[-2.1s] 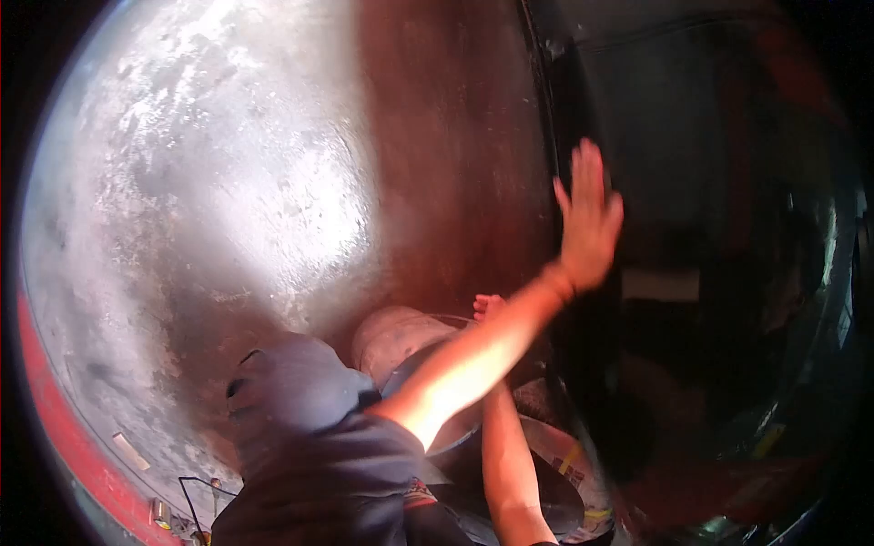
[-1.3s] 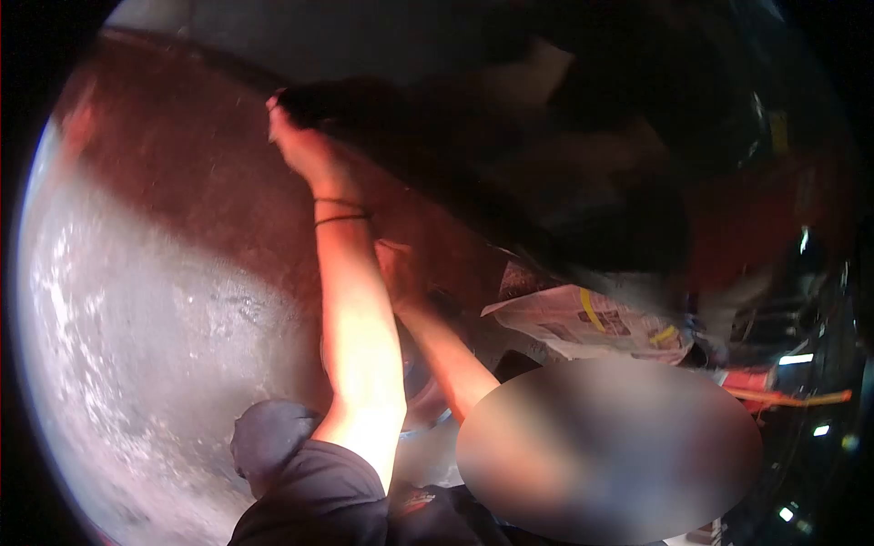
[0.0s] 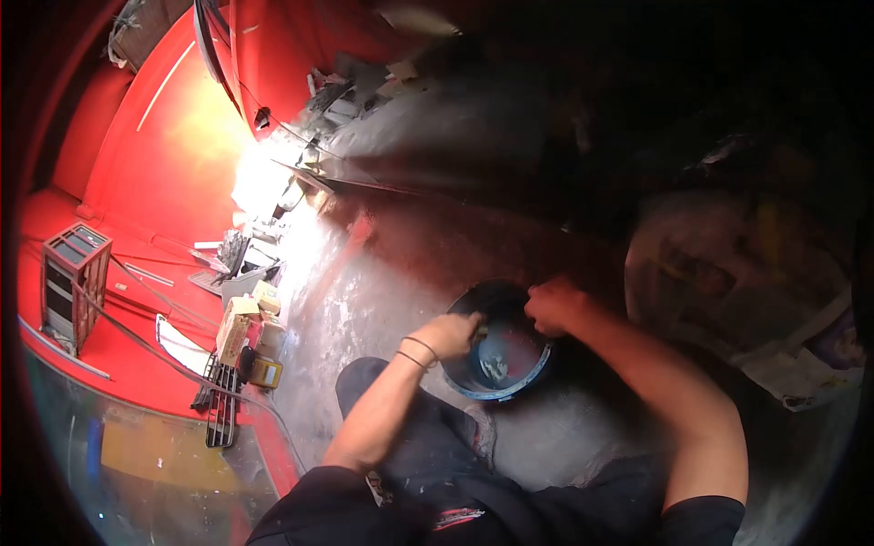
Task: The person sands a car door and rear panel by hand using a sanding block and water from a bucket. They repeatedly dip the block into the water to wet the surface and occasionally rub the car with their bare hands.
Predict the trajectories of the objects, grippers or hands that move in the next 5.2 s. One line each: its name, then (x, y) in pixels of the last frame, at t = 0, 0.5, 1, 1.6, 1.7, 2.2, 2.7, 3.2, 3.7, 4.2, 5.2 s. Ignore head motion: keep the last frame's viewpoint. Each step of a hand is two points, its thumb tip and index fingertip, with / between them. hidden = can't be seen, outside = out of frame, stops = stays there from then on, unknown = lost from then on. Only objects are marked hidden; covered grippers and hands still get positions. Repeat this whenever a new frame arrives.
dark sandpaper sheet: (479, 330) hidden hidden (449, 234) (479, 245) hidden hidden hidden hidden (507, 298) (519, 297)
yellow and grey sanding block: hidden hidden hidden (442, 234) (438, 238) hidden hidden hidden (491, 306) (504, 328) (518, 354)
blue rubber squeegee: hidden hidden hidden hidden hidden hidden hidden hidden (501, 323) (520, 359) (517, 350)
left hand: (480, 334)/(480, 323) (396, 186)/(363, 147) (342, 149)/(334, 134) (435, 243)/(451, 223) (448, 236)/(467, 213) (506, 377)/(508, 376) (795, 347)/(821, 264) (834, 268)/(847, 229) (471, 300)/(506, 308) (530, 331)/(522, 333) (514, 363)/(515, 340)
right hand: (541, 323)/(539, 315) (522, 337)/(535, 326) (511, 331)/(521, 330) (466, 269)/(477, 240) (478, 257)/(488, 247) (510, 299)/(518, 292) (524, 325)/(530, 315) (530, 328)/(534, 318) (546, 279)/(552, 270) (512, 297)/(514, 284) (525, 295)/(523, 285)

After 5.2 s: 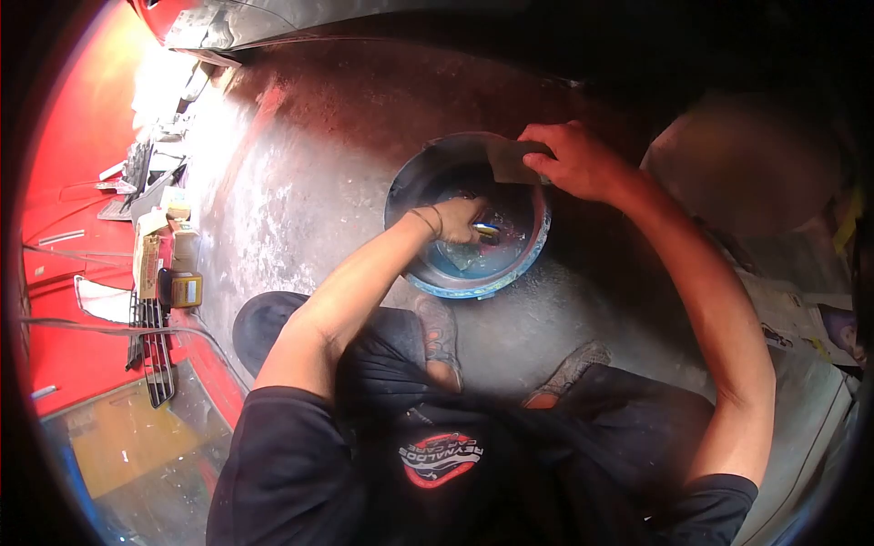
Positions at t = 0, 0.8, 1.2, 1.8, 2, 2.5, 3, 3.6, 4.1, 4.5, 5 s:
dark sandpaper sheet: (516, 161) (510, 154) (489, 166) (482, 156) (488, 159) (491, 150) (497, 157) (472, 186) (474, 192) (477, 202) (477, 193)
yellow and grey sanding block: (485, 231) (473, 261) stops
blue rubber squeegee: (485, 227) (460, 207) (220, 31) (198, 1) outside (485, 112) (483, 101) (222, 25) outside outside (242, 21)
left hand: (483, 243)/(481, 214) (461, 212)/(462, 200) (214, 28)/(215, 30) outside outside (486, 122)/(478, 95) (490, 113)/(476, 92) (222, 23)/(215, 26) outside outside (232, 22)/(232, 25)
right hand: (528, 159)/(522, 145) (525, 150)/(520, 133) (507, 156)/(498, 147) (506, 151)/(497, 140) (510, 155)/(502, 144) (504, 177)/(499, 168) (506, 176)/(500, 167) (491, 188)/(482, 180) (494, 193)/(485, 182) (493, 200)/(488, 188) (494, 195)/(491, 182)

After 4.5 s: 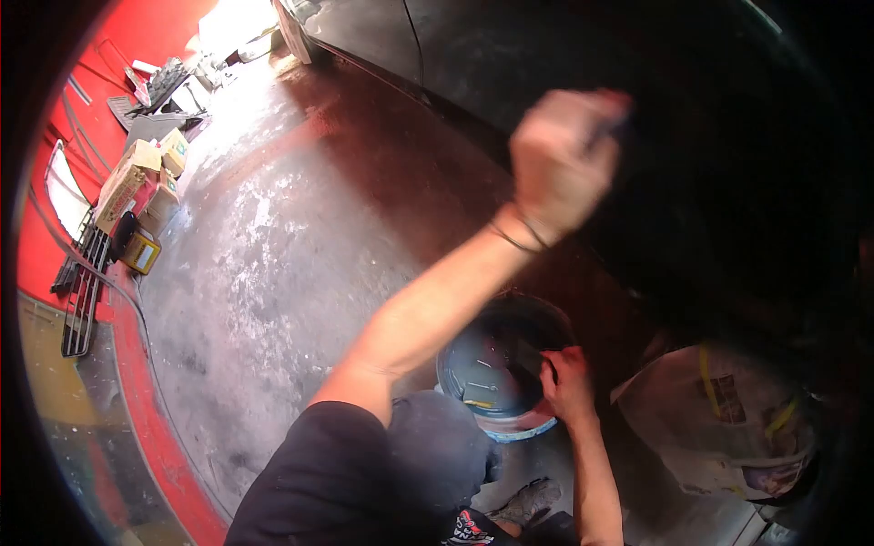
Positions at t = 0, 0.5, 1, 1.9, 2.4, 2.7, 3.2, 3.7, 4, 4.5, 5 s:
blue rubber squeegee: (617, 123) (392, 37) hidden hidden hidden (446, 87) (582, 265) (402, 76) (406, 57) (496, 90) (670, 399)
left hand: (601, 132)/(614, 107) (385, 30)/(379, 31) (619, 185)/(617, 181) (552, 151)/(552, 154) (409, 75)/(404, 76) (453, 91)/(443, 81) (585, 275)/(575, 258) (404, 74)/(394, 72) (409, 57)/(398, 53) (499, 94)/(492, 78) (670, 398)/(677, 383)

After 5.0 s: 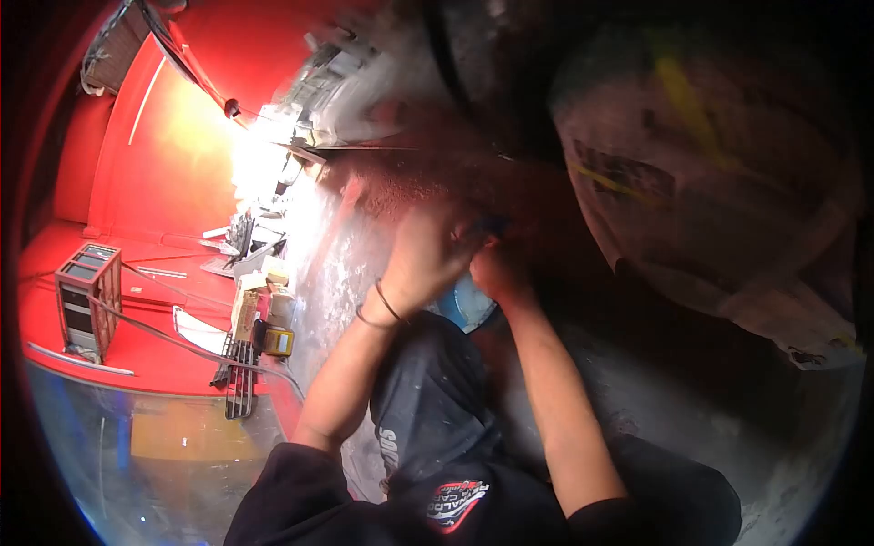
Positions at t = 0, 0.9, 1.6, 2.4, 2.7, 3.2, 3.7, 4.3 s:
blue rubber squeegee: (489, 227) hidden (215, 157) (138, 143) (229, 126) (206, 111) (262, 192) (354, 299)
left hand: (473, 226)/(481, 207) (530, 242)/(545, 227) (249, 147)/(248, 139) (223, 82)/(194, 78) (238, 123)/(238, 122) (248, 103)/(242, 100) (453, 296)/(459, 288) (432, 255)/(455, 255)
right hand: (478, 261)/(479, 251) (471, 257)/(476, 232) (470, 277)/(472, 271) (478, 275)/(480, 266) (475, 271)/(478, 263) (474, 272)/(475, 263) (455, 271)/(461, 264) (450, 244)/(451, 240)

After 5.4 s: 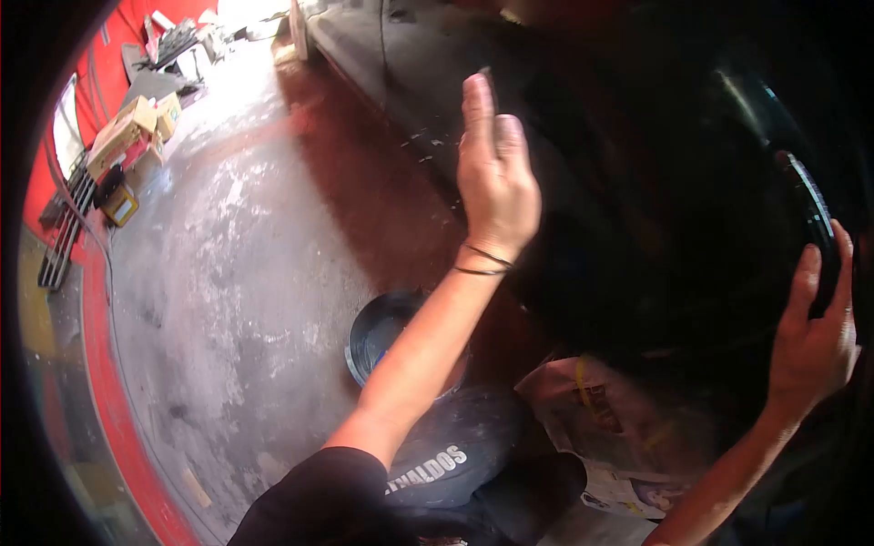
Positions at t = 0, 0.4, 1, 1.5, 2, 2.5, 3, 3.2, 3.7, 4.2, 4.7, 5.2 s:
dark sandpaper sheet: (485, 78) (477, 11) outside outside outside outside (529, 61) (572, 117) (570, 158) (507, 99) (483, 116) hidden
left hand: (513, 119)/(483, 78) (626, 81)/(619, 12) outside outside outside outside (471, 40)/(443, 24) (564, 155)/(555, 94) (578, 186)/(559, 130) (521, 131)/(496, 91) (505, 138)/(476, 110) (496, 170)/(469, 146)
right hand: (818, 255)/(835, 229) (821, 267)/(843, 263) (832, 258)/(838, 267) (842, 263)/(840, 279) (840, 268)/(841, 281) (841, 264)/(843, 275) (836, 271)/(838, 264) (843, 276)/(845, 268) (845, 241)/(831, 287) (840, 232)/(833, 296) (842, 242)/(837, 286) (858, 304)/(863, 295)

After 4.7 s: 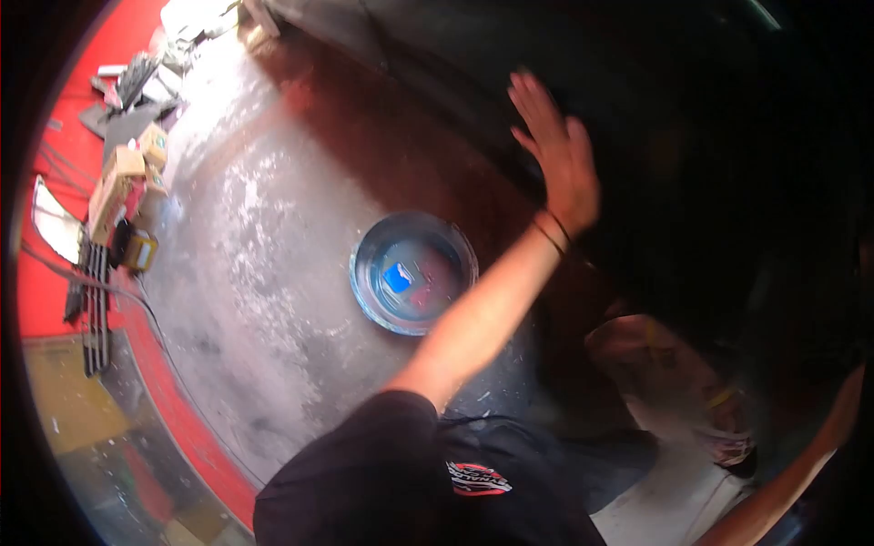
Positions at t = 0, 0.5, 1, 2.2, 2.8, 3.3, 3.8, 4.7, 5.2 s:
left hand: (562, 107)/(515, 70) (551, 138)/(510, 109) (536, 145)/(498, 124) (424, 93)/(416, 88) (387, 81)/(396, 74) (601, 236)/(563, 209) (629, 259)/(596, 229) (706, 344)/(689, 289) (747, 355)/(762, 297)

